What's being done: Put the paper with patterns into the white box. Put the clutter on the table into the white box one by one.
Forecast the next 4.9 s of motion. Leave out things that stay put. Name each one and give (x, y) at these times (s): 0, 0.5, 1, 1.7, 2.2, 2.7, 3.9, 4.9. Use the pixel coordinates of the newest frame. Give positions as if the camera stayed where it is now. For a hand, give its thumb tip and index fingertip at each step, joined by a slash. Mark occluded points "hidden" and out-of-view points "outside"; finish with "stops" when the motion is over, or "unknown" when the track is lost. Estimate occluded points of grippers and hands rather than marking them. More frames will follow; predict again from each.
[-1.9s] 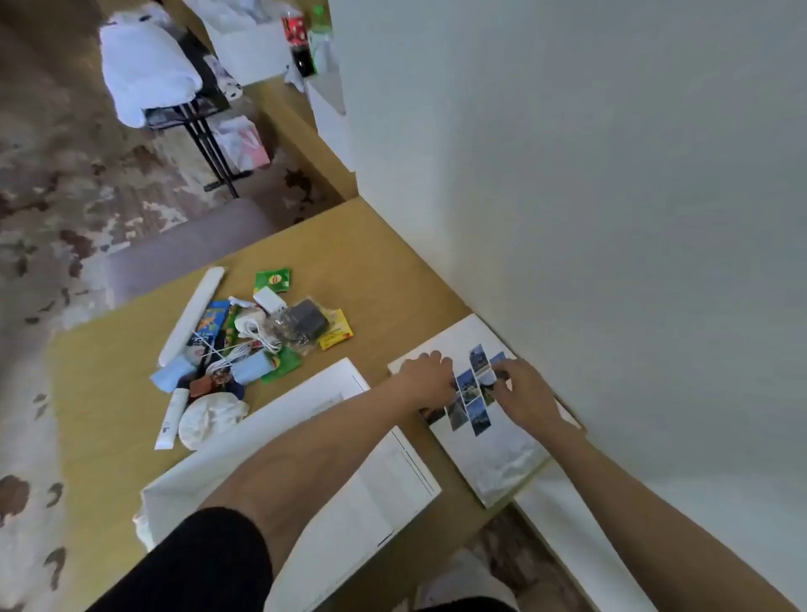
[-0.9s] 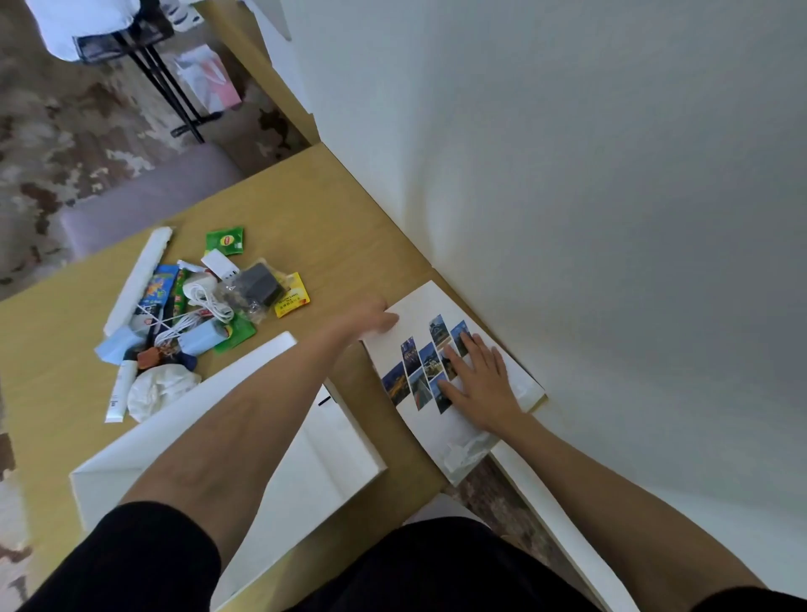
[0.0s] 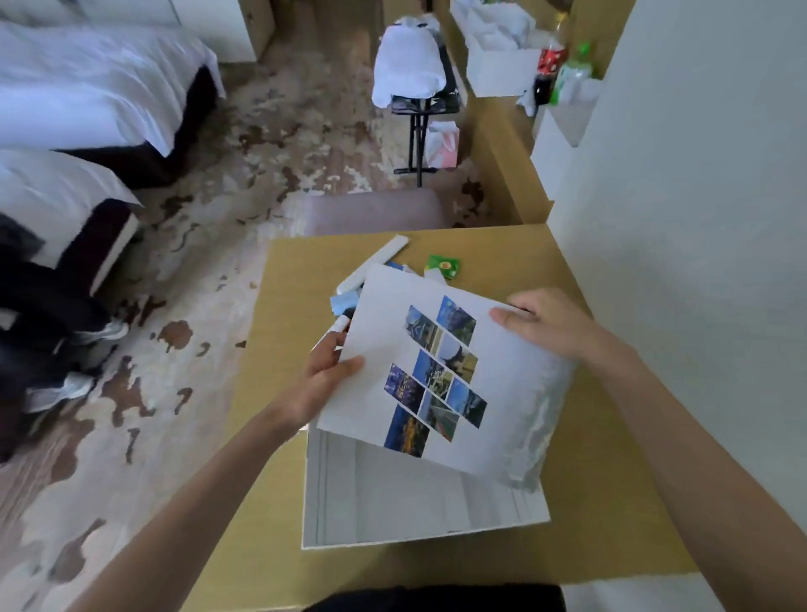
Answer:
white paper with photo pattern: (444, 381) (408, 448) (407, 463) stops
small white patterned cloth item: (295, 404) (295, 404) (295, 404) (295, 404) (295, 404) (308, 402) (327, 369) (369, 424)
round white cloth pouch: (357, 350) (357, 350) (357, 350) (357, 350) (357, 350) (350, 353) (356, 367) (369, 428)
left hand: (360, 357)/(361, 348) (336, 429)/(323, 402) (359, 426)/(355, 401) (385, 490)/(394, 413) (280, 385)/(304, 373) (300, 407)/(284, 382) (314, 360)/(332, 355) (349, 431)/(356, 419)
right hand: (492, 312)/(534, 321) (433, 378)/(467, 383) (459, 395)/(426, 371) (437, 472)/(423, 421) (383, 347)/(377, 341) (347, 349)/(341, 333) (365, 344)/(373, 344) (368, 395)/(362, 403)

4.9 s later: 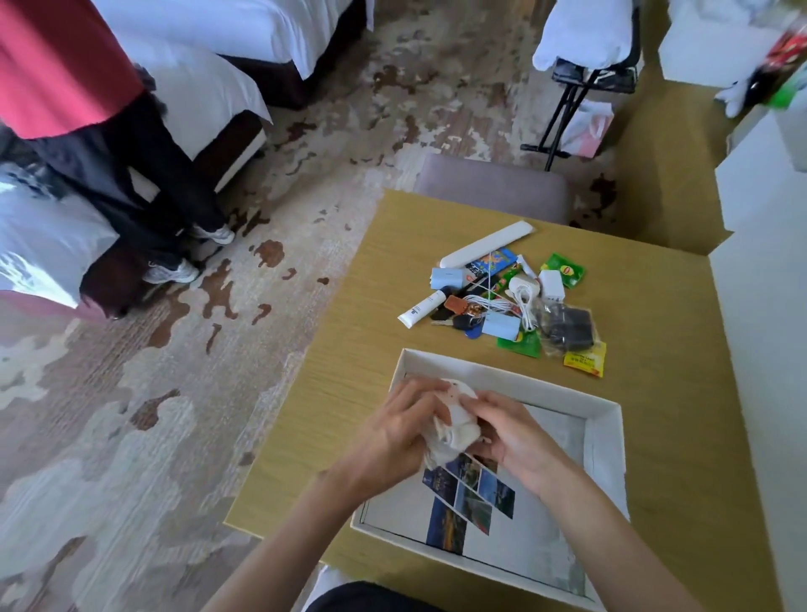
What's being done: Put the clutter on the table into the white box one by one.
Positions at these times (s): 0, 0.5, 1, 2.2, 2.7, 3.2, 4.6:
small white patterned cloth item: (449, 423) (422, 397) stops
round white cloth pouch: (450, 429) (422, 413) stops
light blue charger: (449, 278) (449, 278) (449, 278) (462, 267) (462, 441) (419, 507) (397, 517)
light blue charger: (501, 326) (501, 326) (501, 326) (533, 329) (515, 430) (458, 512) (445, 536)
left hand: (430, 425)/(441, 415) (388, 393)/(395, 373) (400, 334)/(408, 327) (463, 276)/(460, 257) (460, 463)/(477, 430) (415, 517)/(433, 477) (503, 322)/(513, 321)
right hand: (459, 395)/(448, 399) (430, 398)/(440, 382) (481, 334)/(483, 322) (532, 343)/(542, 324) (518, 448)/(525, 422) (464, 526)/(462, 496) (565, 348)/(558, 342)

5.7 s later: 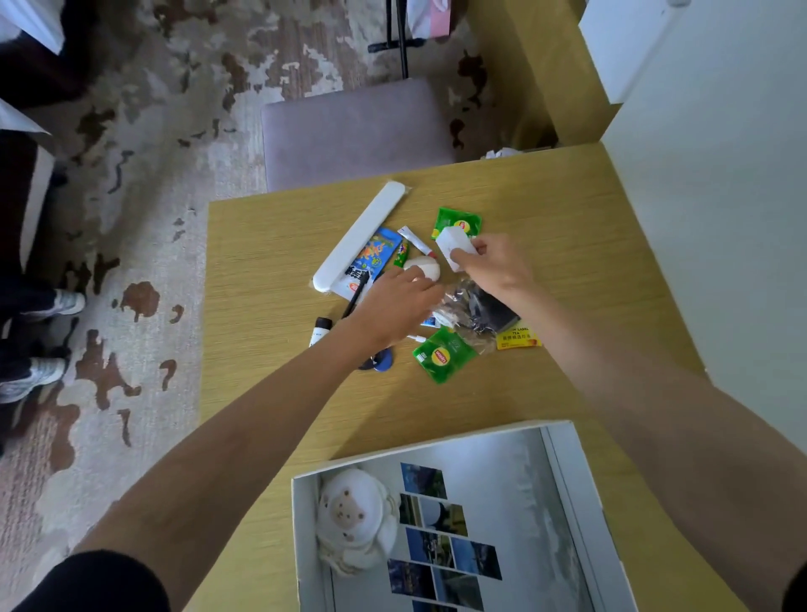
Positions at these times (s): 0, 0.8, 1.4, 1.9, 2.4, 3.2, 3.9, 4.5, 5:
white charger: (455, 246) (491, 502) outside outside stops
coiled white cable: (435, 303) (405, 416) (453, 537) (442, 549) (469, 541) (432, 456) (442, 461) (432, 466) (432, 466)
left hand: (428, 308)/(436, 294) (411, 431)/(435, 434) (464, 563)/(473, 568) (450, 583)/(454, 579) (469, 572)/(470, 596) outside (397, 527)/(409, 527) (366, 354)/(364, 335) (393, 334)/(387, 312)
right hand: (451, 254)/(465, 267) (501, 529)/(509, 510) outside outside (461, 592)/(446, 532) (442, 479)/(447, 466) (492, 480)/(488, 460) (437, 357)/(431, 349) (438, 294)/(436, 280)

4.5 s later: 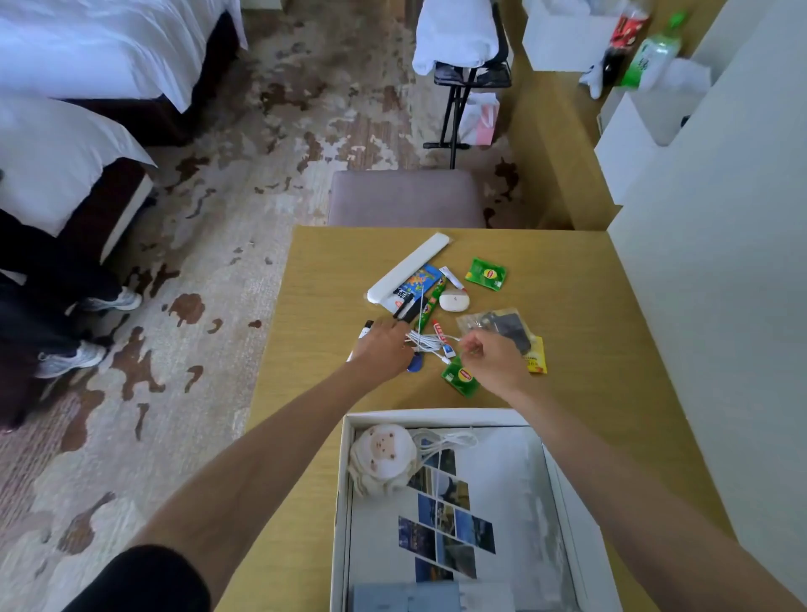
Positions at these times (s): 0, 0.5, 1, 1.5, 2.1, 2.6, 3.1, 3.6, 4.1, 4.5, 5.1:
coiled white cable with tie: (426, 342) (433, 342) (376, 299) (398, 343) (414, 429) (444, 476) (449, 473) (456, 469) (513, 481) (449, 471) (445, 456)
white oval earbud case: (454, 300) (454, 300) (450, 309) (464, 337) (440, 540) stops
left hand: (406, 345)/(406, 333) (425, 342)/(423, 326) (387, 296)/(380, 306) (408, 346)/(400, 349) (410, 419)/(421, 431) (442, 449)/(446, 472) (447, 432)/(440, 449) (464, 423)/(459, 438) (428, 480)/(447, 465) (441, 445)/(437, 443) (433, 482)/(432, 432)
right hand: (463, 354)/(459, 348) (467, 315)/(466, 306) (455, 319)/(451, 300) (451, 354)/(462, 314) (444, 549)/(443, 510) (444, 473)/(448, 446) (443, 459)/(447, 460) (470, 466)/(471, 472) (507, 465)/(506, 472) (458, 471)/(454, 471) (458, 470)/(464, 458)

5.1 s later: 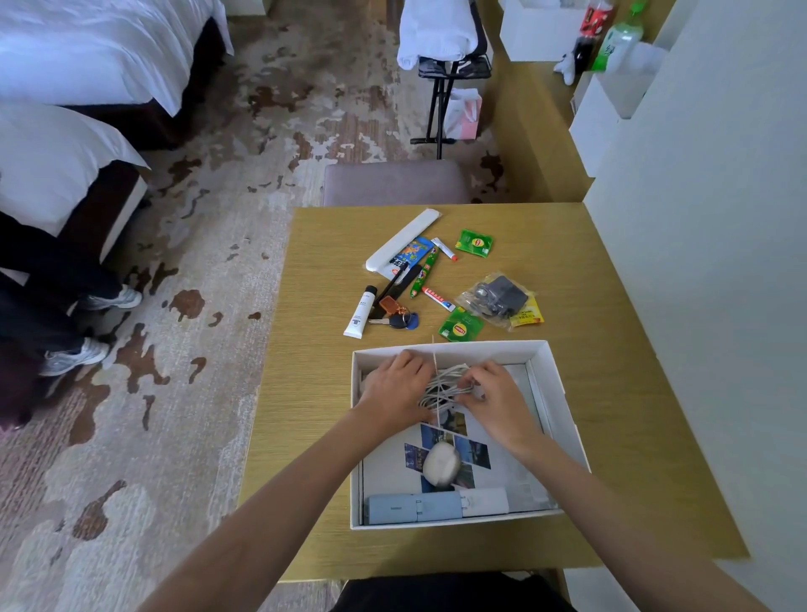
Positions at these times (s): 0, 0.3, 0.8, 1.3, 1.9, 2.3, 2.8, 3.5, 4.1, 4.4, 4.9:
coiled white cable with tie: (444, 389) (445, 387) (441, 406) stops
keys with brown and blue fobs: (397, 315) (397, 315) (397, 315) (397, 315) (404, 316) (406, 260) (363, 305) (393, 390) (427, 453) (404, 471) (404, 471)
long green candy pack: (424, 273) (424, 273) (424, 273) (424, 273) (430, 279) (458, 237) (502, 335) (447, 437) (461, 443) stops
left hand: (434, 411)/(431, 369) (431, 404)/(429, 369) (400, 312)/(403, 317) (376, 306)/(372, 293) (404, 309)/(401, 308) (396, 262)/(400, 266) (355, 269)/(368, 286) (409, 407)/(410, 380) (434, 467)/(451, 432) (429, 412)/(434, 402) (397, 303)/(401, 306)
right hand: (456, 400)/(460, 389) (456, 394)/(458, 385) (463, 323)/(459, 319) (430, 304)/(425, 295) (442, 288)/(423, 275) (455, 240)/(455, 233) (482, 317)/(484, 308) (458, 445)/(442, 428) (471, 426)/(461, 416) (476, 398)/(465, 389) (462, 323)/(446, 308)

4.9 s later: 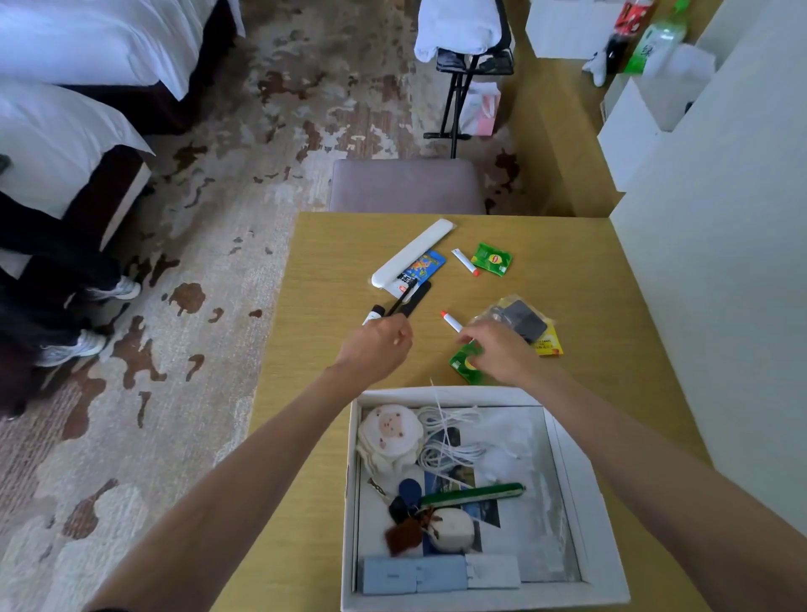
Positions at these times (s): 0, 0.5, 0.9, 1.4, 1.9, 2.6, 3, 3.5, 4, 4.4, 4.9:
long green candy pack: (472, 495) (472, 495) (472, 495) (472, 495) (472, 495) (472, 495) (488, 498) (514, 504) (522, 512) (517, 519) (517, 519)
green Lipton tea bag: (465, 362) (474, 365) (535, 308) (575, 325) (552, 334) (473, 399) (533, 489) (547, 546) stops
green Lipton tea bag: (492, 259) (492, 259) (498, 261) (516, 267) (512, 327) (465, 396) (528, 488) (543, 548) stops
left hand: (404, 335)/(408, 336) (436, 312)/(434, 318) (488, 271)/(497, 251) (503, 263)/(513, 255) (510, 320)/(524, 321) (450, 407)/(462, 381) (503, 489)/(513, 452) (494, 484)/(500, 463) (486, 490)/(506, 473) (500, 472)/(507, 455) (500, 369)/(505, 365)
right hand: (475, 357)/(458, 339) (477, 369)/(476, 358) (532, 301)/(539, 311) (573, 318)/(570, 319) (548, 326)/(552, 316) (485, 382)/(488, 374) (543, 466)/(536, 458) (553, 522)/(539, 492) (554, 532)/(522, 486) (556, 522)/(534, 487) (542, 337)/(546, 324)

